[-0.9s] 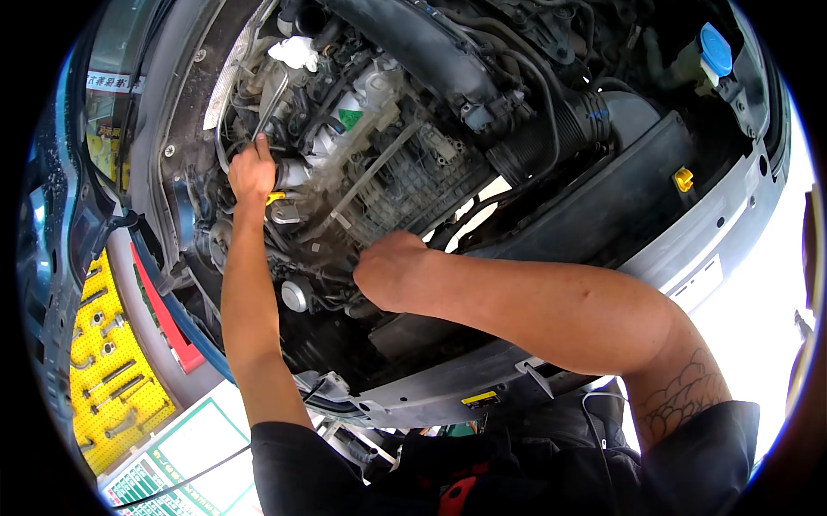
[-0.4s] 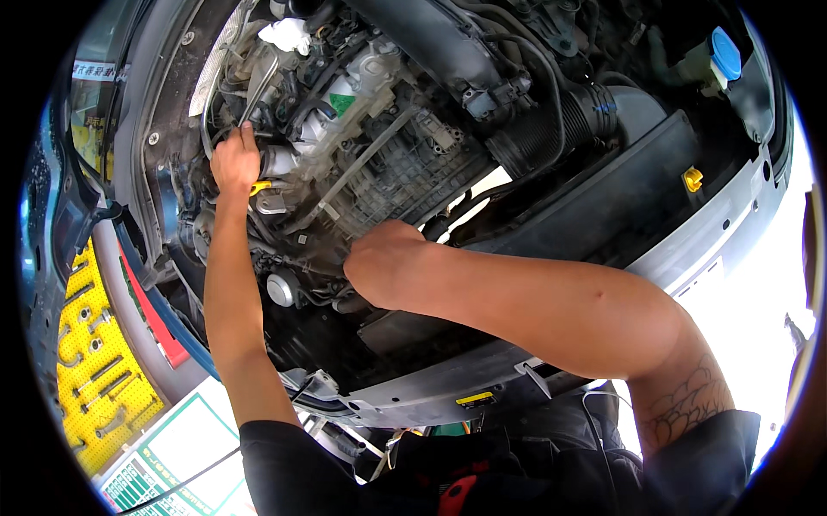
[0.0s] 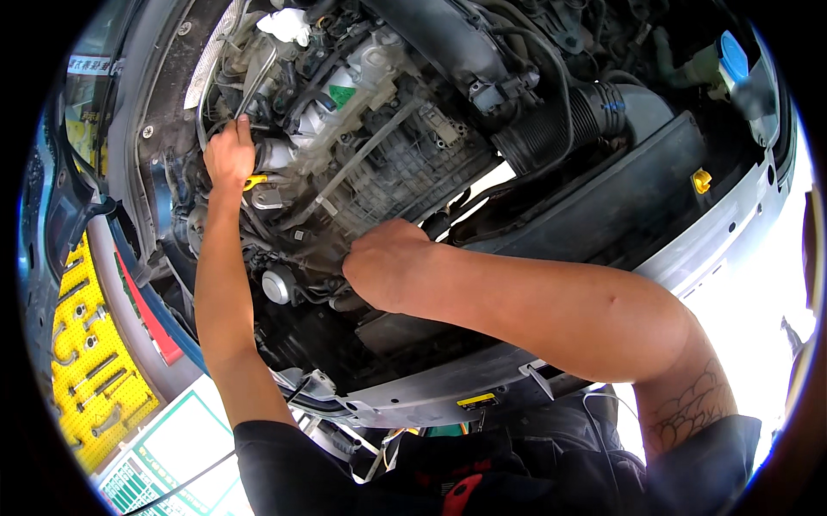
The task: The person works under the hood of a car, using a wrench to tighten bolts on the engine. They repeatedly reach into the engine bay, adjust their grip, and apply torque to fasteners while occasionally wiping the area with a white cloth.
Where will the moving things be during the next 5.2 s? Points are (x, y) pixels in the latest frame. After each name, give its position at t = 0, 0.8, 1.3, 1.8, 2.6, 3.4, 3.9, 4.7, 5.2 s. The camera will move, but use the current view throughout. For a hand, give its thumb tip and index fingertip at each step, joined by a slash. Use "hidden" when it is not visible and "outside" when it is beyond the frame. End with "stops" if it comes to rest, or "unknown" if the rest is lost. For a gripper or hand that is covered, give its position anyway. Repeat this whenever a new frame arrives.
ratchet wrench with black handle: (239, 125) (246, 115) (247, 117) (241, 134) (246, 141) (253, 141) (238, 129) (310, 356) (496, 475)
left hand: (245, 114)/(240, 128) (249, 104)/(242, 125) (250, 110)/(252, 127) (256, 128)/(251, 133) (259, 140)/(242, 141) (262, 144)/(244, 140) (251, 122)/(244, 132) (272, 330)/(298, 319) (461, 454)/(492, 457)
right hand: (387, 282)/(385, 281) (389, 282)/(387, 281) (384, 290)/(370, 281) (368, 291)/(357, 280) (374, 294)/(361, 285) (387, 295)/(372, 289) (382, 297)/(371, 292) (391, 280)/(385, 273) (373, 260)/(377, 238)

